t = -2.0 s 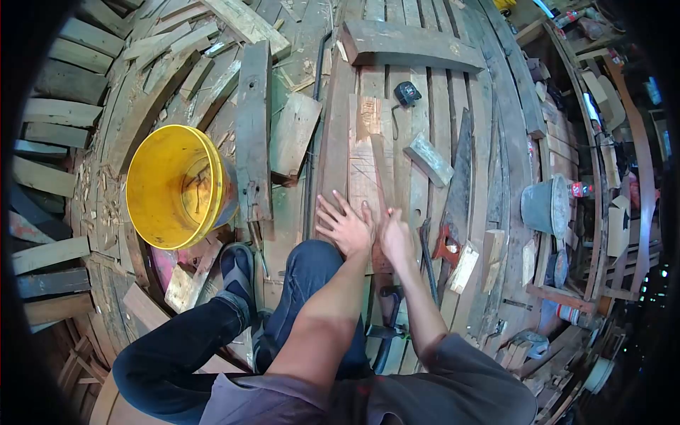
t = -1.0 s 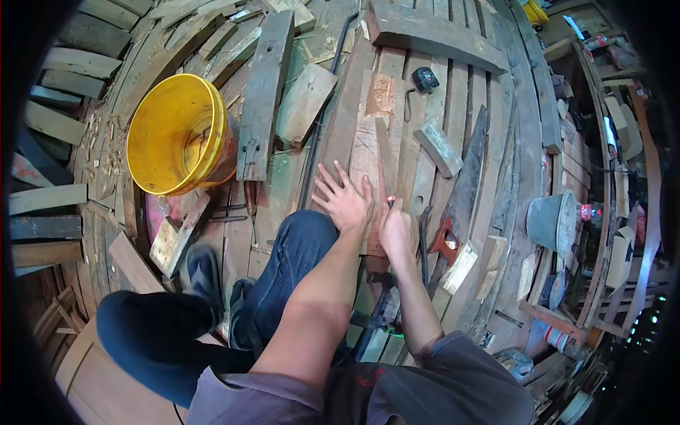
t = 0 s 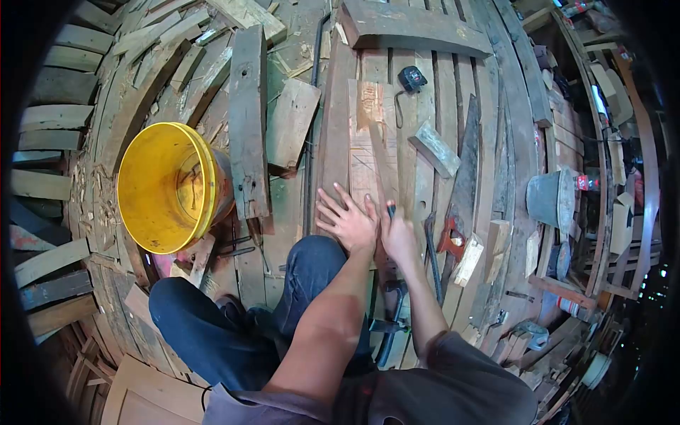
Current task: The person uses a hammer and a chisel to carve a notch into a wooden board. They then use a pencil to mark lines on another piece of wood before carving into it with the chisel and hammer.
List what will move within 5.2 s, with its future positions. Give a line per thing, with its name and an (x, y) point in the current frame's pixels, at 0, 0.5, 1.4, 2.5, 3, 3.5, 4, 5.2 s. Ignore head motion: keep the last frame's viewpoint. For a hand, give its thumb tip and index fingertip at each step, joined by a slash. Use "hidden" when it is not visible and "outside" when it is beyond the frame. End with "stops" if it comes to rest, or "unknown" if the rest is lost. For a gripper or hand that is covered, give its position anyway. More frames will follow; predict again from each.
flat metal file with red and black handle: (384, 174) (389, 186) (383, 179) (383, 173) (380, 166) (376, 167) (375, 167) (379, 191)
right hand: (386, 211)/(397, 212) (390, 223)/(400, 227) (386, 218)/(397, 218) (385, 215)/(397, 220) (383, 210)/(395, 211) (378, 207)/(392, 213) (381, 211)/(394, 215) (383, 230)/(396, 232)

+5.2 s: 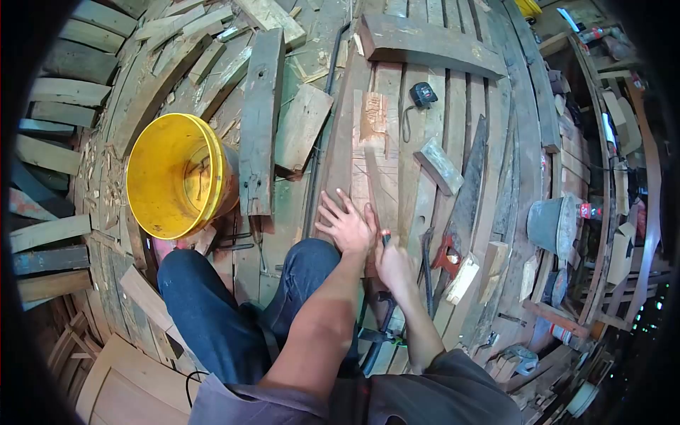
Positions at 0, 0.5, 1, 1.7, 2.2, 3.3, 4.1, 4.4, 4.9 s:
flat metal file with red and black handle: (379, 202) (377, 190) (373, 187) (374, 188) (374, 194) (379, 174) (381, 211) (382, 181) (380, 175)
left hand: (366, 205)/(336, 189) (365, 206)/(337, 190) (364, 206)/(337, 190) (363, 205)/(336, 189) (363, 205)/(336, 190) (365, 196)/(326, 181) stops
right hand: (379, 240)/(393, 243) (379, 230)/(392, 235) (376, 231)/(391, 230) (375, 231)/(385, 243) (375, 234)/(386, 245) (381, 220)/(392, 225) (381, 253)/(393, 255) (382, 224)/(394, 226) (380, 219)/(391, 223)

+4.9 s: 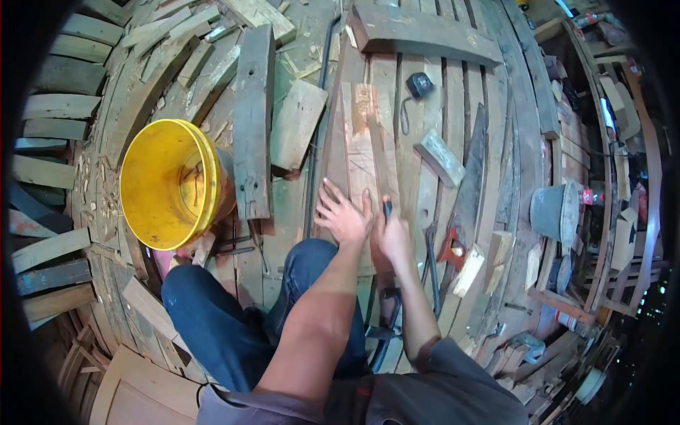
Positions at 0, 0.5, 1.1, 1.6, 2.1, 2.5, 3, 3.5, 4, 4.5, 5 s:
flat metal file with red and black handle: (380, 170) (379, 164) (393, 167) (388, 114) (391, 156) (387, 126) (388, 137) (390, 178) (388, 125) (390, 148) (393, 171)
right hand: (383, 216)/(394, 219) (380, 209)/(392, 210) (392, 206)/(401, 214) (387, 141)/(398, 151) (391, 189)/(402, 195) (388, 152)/(399, 160) (388, 166)/(398, 173) (388, 212)/(399, 215) (388, 154)/(400, 160) (387, 182)/(399, 186) (392, 210)/(404, 213)

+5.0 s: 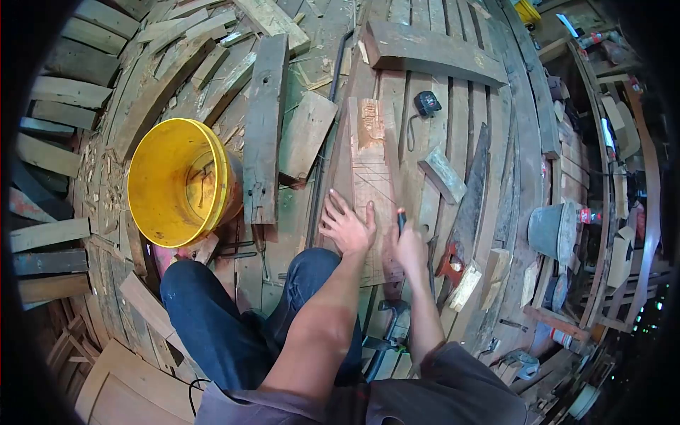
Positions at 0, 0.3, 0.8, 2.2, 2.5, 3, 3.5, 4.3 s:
flat metal file with red and black handle: (397, 186) (394, 208) (396, 198) (396, 200) (396, 199) (400, 206) (394, 153) (401, 159)
right hand: (395, 224)/(406, 227) (388, 248)/(399, 249) (385, 237)/(405, 212) (397, 215)/(403, 212) (395, 214)/(400, 211) (396, 255)/(410, 239) (394, 199)/(408, 181) (401, 202)/(411, 189)

